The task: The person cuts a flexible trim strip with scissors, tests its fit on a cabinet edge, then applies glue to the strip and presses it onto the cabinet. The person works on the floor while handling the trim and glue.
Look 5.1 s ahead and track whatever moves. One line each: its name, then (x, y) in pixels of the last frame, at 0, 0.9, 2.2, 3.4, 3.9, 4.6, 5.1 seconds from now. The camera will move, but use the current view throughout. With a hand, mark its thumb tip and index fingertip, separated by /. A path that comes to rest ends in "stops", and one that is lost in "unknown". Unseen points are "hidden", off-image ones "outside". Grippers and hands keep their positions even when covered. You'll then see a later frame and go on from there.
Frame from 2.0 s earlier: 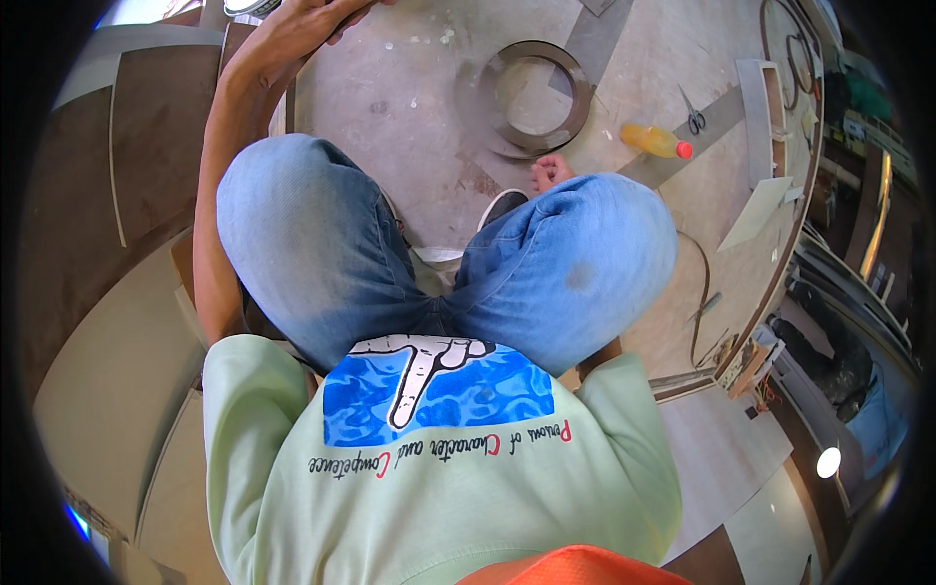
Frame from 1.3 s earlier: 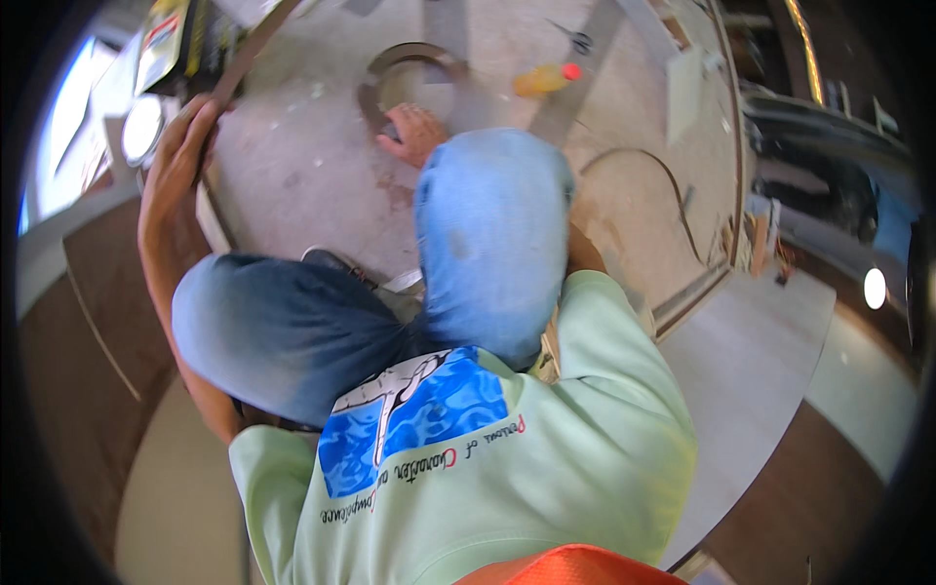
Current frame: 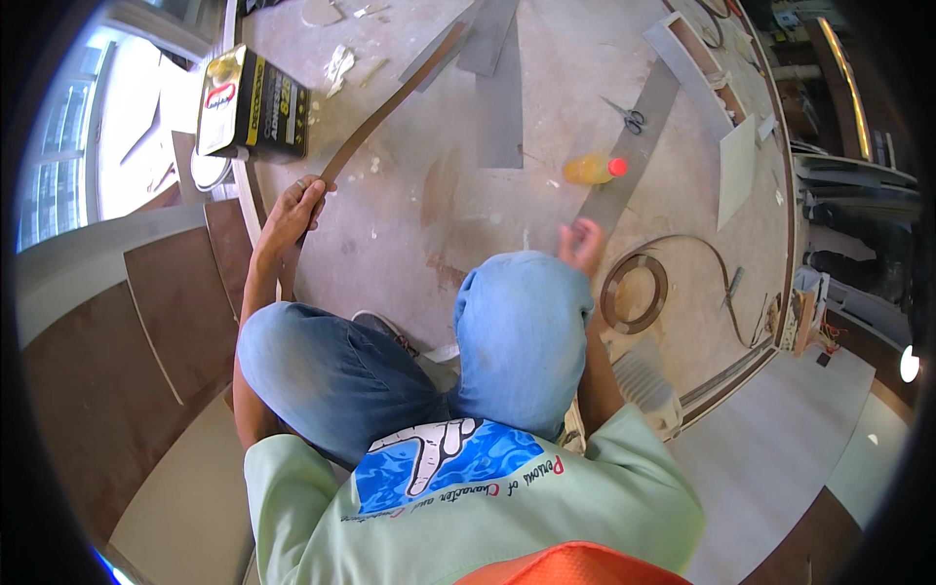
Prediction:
long brown trim strip: (360, 135) (350, 113) (385, 152) (420, 226) (394, 199) (409, 204) (389, 199)
gray laminate offcut: (491, 26) (484, 22) (437, 169) stops
left hand: (322, 181)/(333, 193) (311, 181)/(324, 190) (347, 213)/(360, 222) (350, 299)/(356, 296) (360, 256)/(375, 256) (381, 262)/(388, 265) (226, 250)/(232, 228)
right hand: (562, 228)/(583, 220) (470, 64)/(499, 65) (443, 266)/(446, 257) (523, 109)/(522, 112) (473, 88)/(459, 93) (489, 100)/(480, 96) (485, 108)/(472, 110)

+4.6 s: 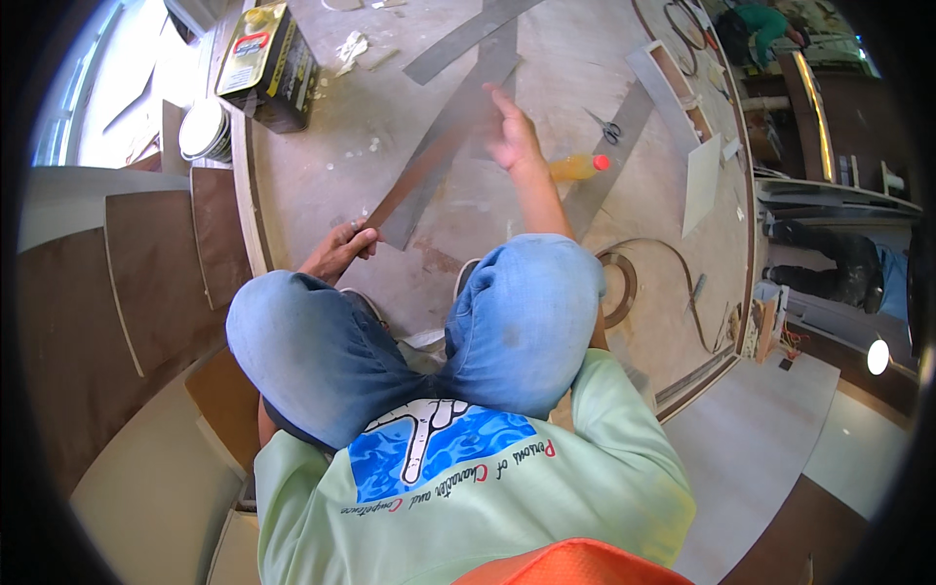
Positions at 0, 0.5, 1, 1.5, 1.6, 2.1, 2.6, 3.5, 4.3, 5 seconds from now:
long brown trim strip: (409, 178) (387, 176) (375, 177) (373, 177) (371, 180) (378, 171) (391, 149) (364, 105) (418, 159) (425, 179)
gray laminate offcut: (442, 149) (442, 149) (442, 149) (442, 149) (442, 149) (442, 149) (442, 149) (436, 148) (451, 156) (425, 160)
left hand: (374, 233)/(379, 240) (289, 124)/(302, 106) unknown
right hand: (495, 93)/(486, 89) (488, 102)/(475, 102) (471, 103)/(459, 105) (470, 105)/(459, 105) (470, 105)/(459, 105) (510, 78)/(494, 82) (513, 85)/(502, 88) (473, 85)/(518, 77) (512, 122)/(519, 121) (566, 168)/(567, 166)

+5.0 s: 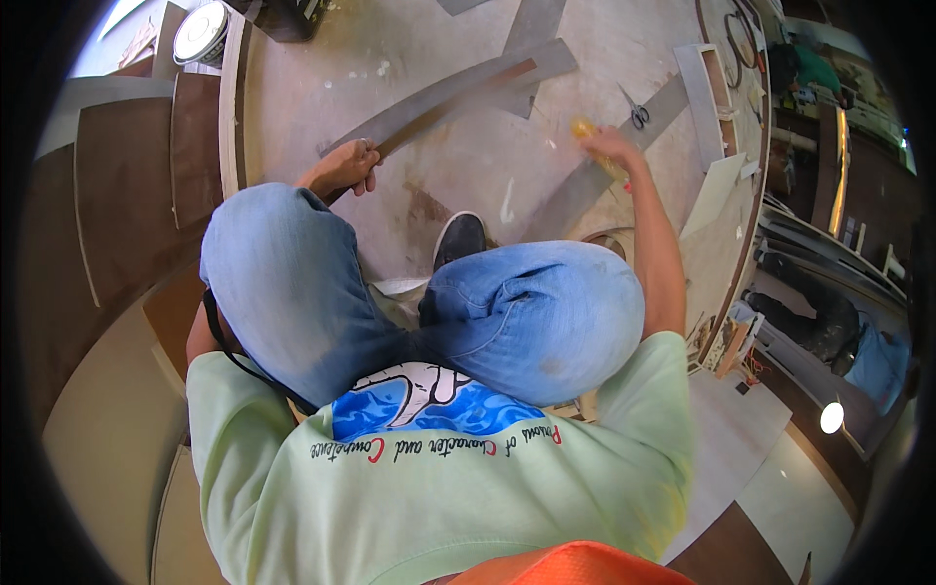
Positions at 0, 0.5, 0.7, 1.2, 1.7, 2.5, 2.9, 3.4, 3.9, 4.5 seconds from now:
long brown trim strip: (431, 116) (427, 120) (427, 122) (428, 122) (426, 126) (421, 129) stops
yellow glue bottle with red cap: (600, 149) (594, 105) (585, 98) (590, 91) (595, 92) (564, 72) (548, 64) stops
right hand: (584, 139)/(586, 137) (599, 96)/(595, 89) (588, 90)/(592, 81) (602, 82)/(602, 78) (610, 83)/(605, 79) (555, 64)/(575, 59) (529, 65)/(545, 56) (542, 62)/(555, 60) (532, 65)/(544, 62) (525, 69)/(532, 67)

